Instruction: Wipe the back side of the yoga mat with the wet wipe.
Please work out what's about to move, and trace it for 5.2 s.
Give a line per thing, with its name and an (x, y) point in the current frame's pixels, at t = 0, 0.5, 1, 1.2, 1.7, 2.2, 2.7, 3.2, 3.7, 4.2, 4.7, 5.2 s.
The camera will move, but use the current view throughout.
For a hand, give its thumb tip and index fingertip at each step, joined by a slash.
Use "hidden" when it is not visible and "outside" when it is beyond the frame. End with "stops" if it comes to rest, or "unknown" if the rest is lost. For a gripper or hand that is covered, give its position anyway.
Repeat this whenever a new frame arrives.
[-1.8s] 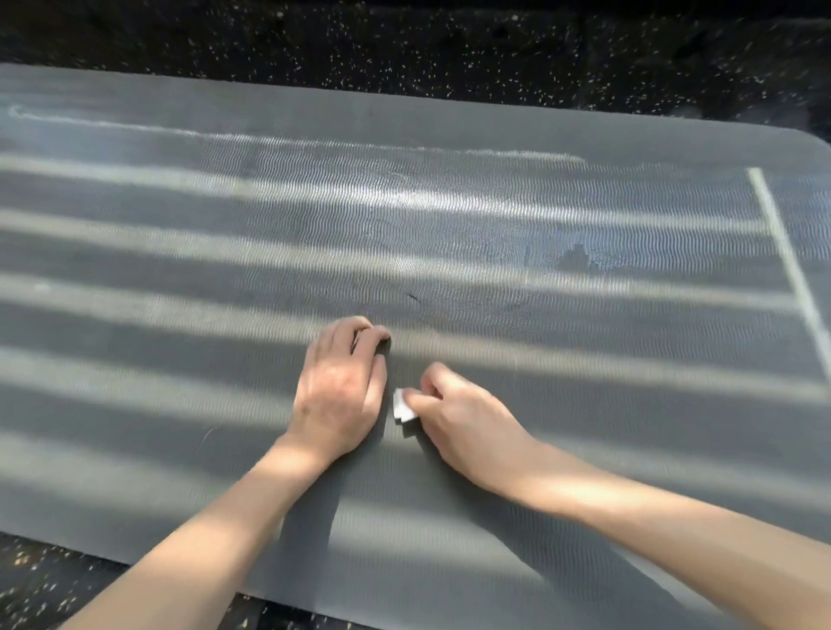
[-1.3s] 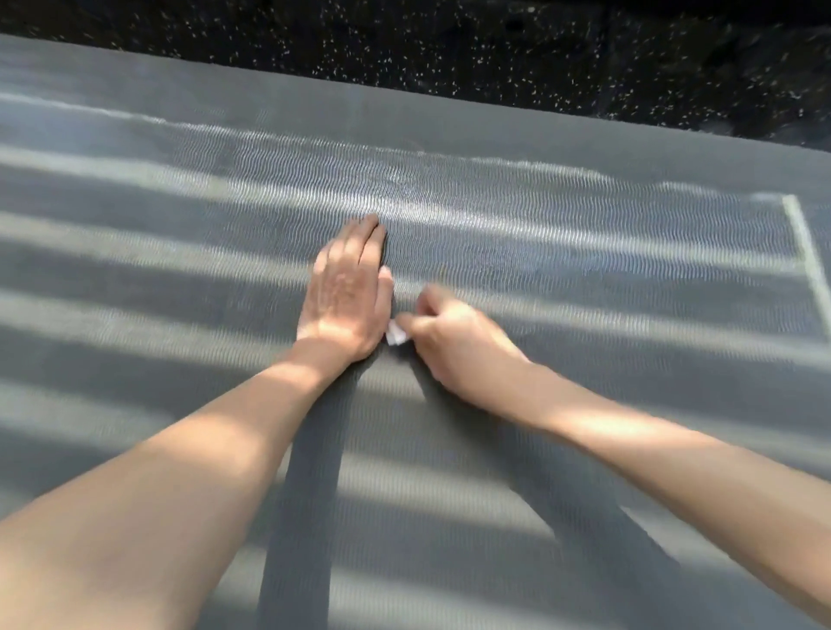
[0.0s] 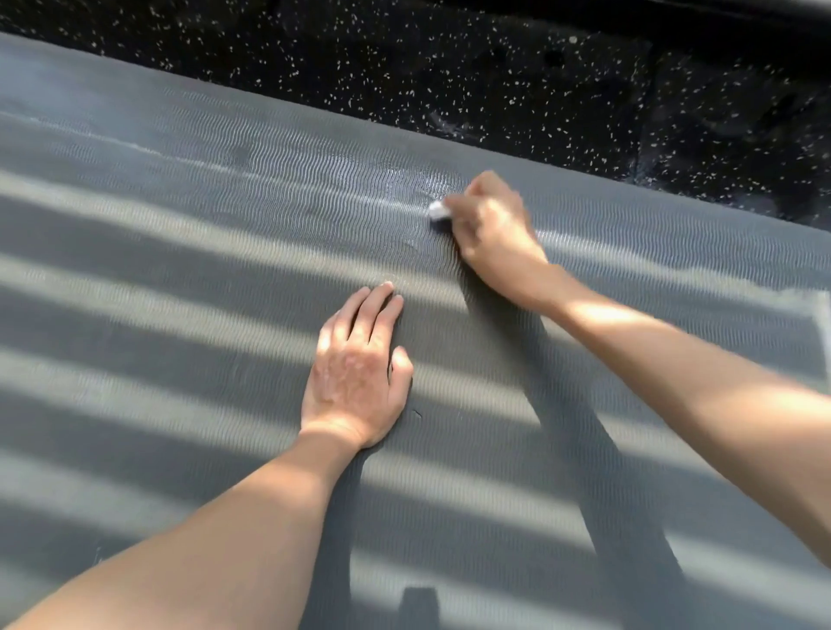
folded white wet wipe: (439, 210) (455, 159) (467, 191) (484, 150) (489, 185) (464, 288) (460, 325) (480, 284) (478, 332) (446, 452) (477, 354) (447, 433)
right hand: (454, 209)/(436, 210) (475, 161)/(448, 167) (487, 185)/(471, 186) (496, 152)/(478, 151) (506, 188)/(495, 192) (478, 293)/(475, 291) (470, 327)/(468, 324) (487, 281)/(487, 280) (493, 335)/(489, 336) (439, 470)/(458, 451) (488, 355)/(484, 355) (449, 437)/(452, 438)

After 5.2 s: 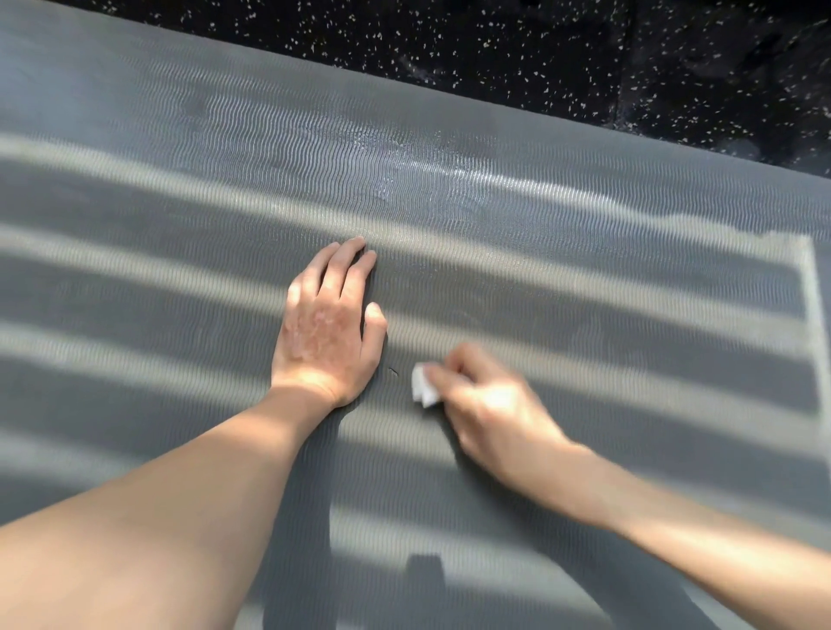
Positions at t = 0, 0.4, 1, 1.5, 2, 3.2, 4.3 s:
folded white wet wipe: (425, 386) (408, 467) (437, 373) (407, 477) outside outside outside
left hand: (373, 302)/(363, 255) (374, 302)/(365, 256) (374, 304)/(365, 257) (375, 315)/(362, 261) (359, 530)/(353, 464) (371, 603)/(364, 524) outside/(449, 572)
right hand: (426, 389)/(430, 392) (428, 472)/(410, 459) (433, 385)/(445, 385) (408, 483)/(417, 490) outside outside outside

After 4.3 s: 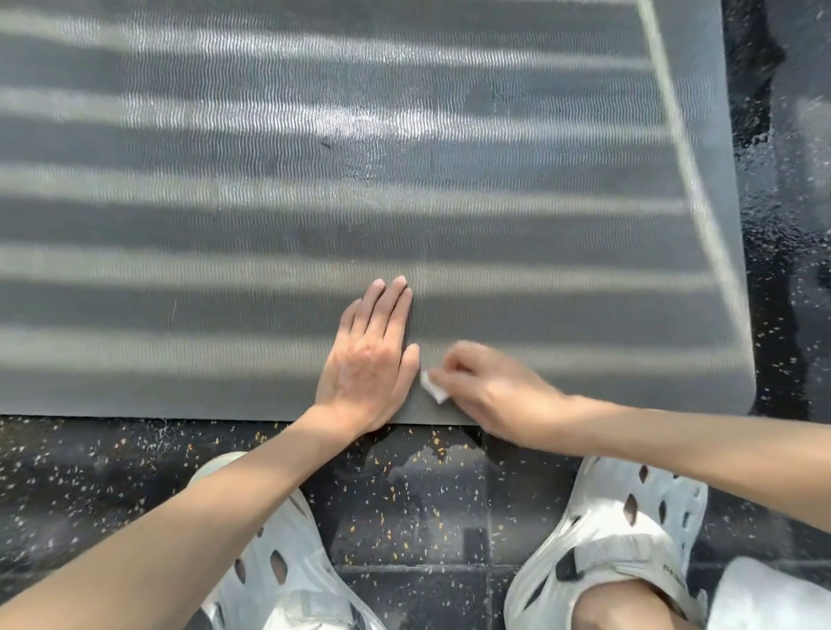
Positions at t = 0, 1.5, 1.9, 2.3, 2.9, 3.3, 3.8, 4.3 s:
folded white wet wipe: (434, 386) (418, 248) (413, 190) (417, 128) (413, 98) (413, 50) outside outside
left hand: (410, 340)/(397, 290) (382, 216)/(372, 179) (381, 179)/(371, 164) (377, 83)/(361, 42) (378, 88)/(356, 54) stops
right hand: (440, 382)/(427, 374) (424, 243)/(422, 251) (426, 189)/(421, 198) (423, 122)/(426, 135) (413, 88)/(421, 107) (418, 42)/(421, 62) outside outside

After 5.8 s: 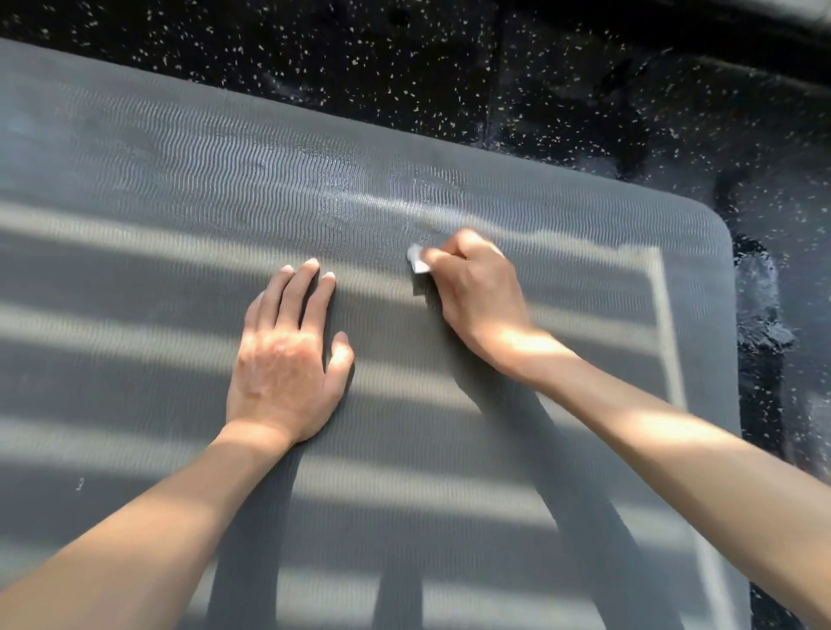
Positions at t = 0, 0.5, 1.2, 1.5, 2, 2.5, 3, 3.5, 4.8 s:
folded white wet wipe: (418, 258) (407, 355) (401, 384) (407, 363) (402, 399) (394, 470) (371, 626) (380, 599) outside
left hand: (336, 331)/(317, 277) (336, 333)/(315, 277) (337, 332)/(316, 277) (338, 331)/(320, 278) (341, 329)/(324, 271) (341, 498)/(331, 431) (344, 501)/(334, 433) (343, 578)/(330, 499) (346, 589)/(330, 506)
right hand: (423, 256)/(429, 264) (416, 359)/(416, 357) (411, 380)/(406, 383) (415, 363)/(419, 365) (418, 412)/(412, 406) (414, 478)/(403, 476) outside (413, 607)/(396, 604) outside

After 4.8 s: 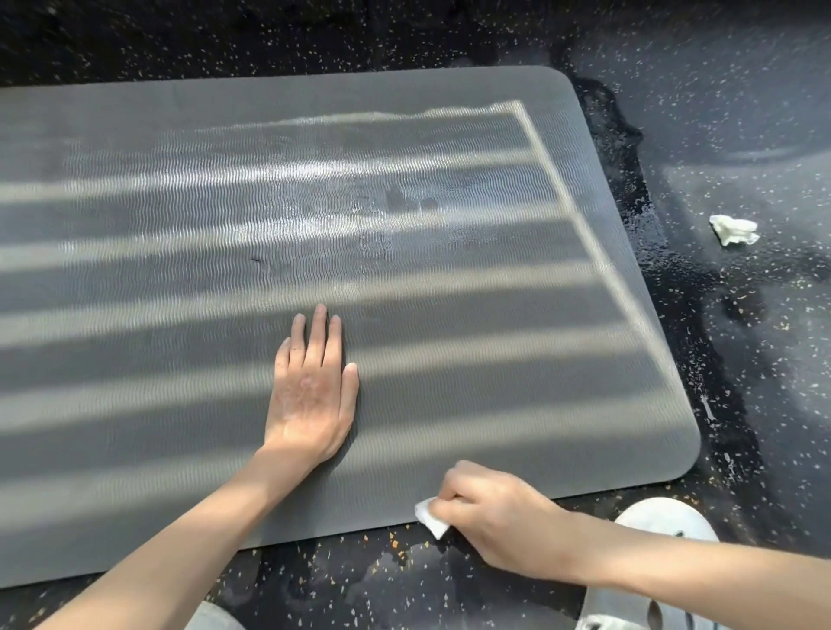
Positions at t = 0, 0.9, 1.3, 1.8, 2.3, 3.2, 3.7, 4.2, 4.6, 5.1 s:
folded white wet wipe: (432, 517) (415, 330) (420, 272) (385, 301) (381, 239) (381, 84) (387, 77) (403, 112) (411, 124) (412, 105)
left hand: (348, 361)/(326, 324) (351, 364)/(328, 328) (352, 365)/(332, 334) (345, 320)/(335, 291) (343, 208)/(327, 179) (345, 165)/(332, 145) stops
right hand: (462, 511)/(442, 524) (417, 332)/(426, 332) (430, 277)/(421, 277) (392, 301)/(390, 307) (382, 237)/(383, 244) (386, 77)/(378, 80) (392, 80)/(389, 87) (408, 110)/(405, 114) (409, 119)/(409, 130) (420, 99)/(413, 104)

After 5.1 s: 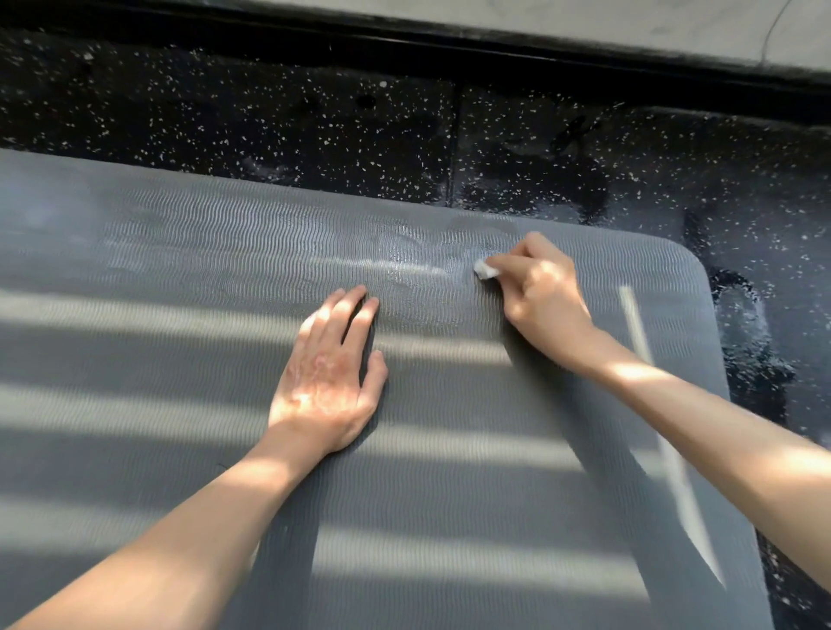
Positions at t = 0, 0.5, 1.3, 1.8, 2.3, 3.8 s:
folded white wet wipe: (486, 269) (469, 345) (475, 412) (481, 401) (492, 410) outside
left hand: (376, 348)/(368, 300) (377, 348)/(368, 301) (376, 348)/(368, 301) (378, 349)/(367, 300) (380, 350)/(369, 302) outside/(361, 545)
right hand: (498, 267)/(487, 267) (477, 342)/(468, 346) (479, 408)/(471, 414) (492, 397)/(477, 402) (498, 407)/(490, 409) outside

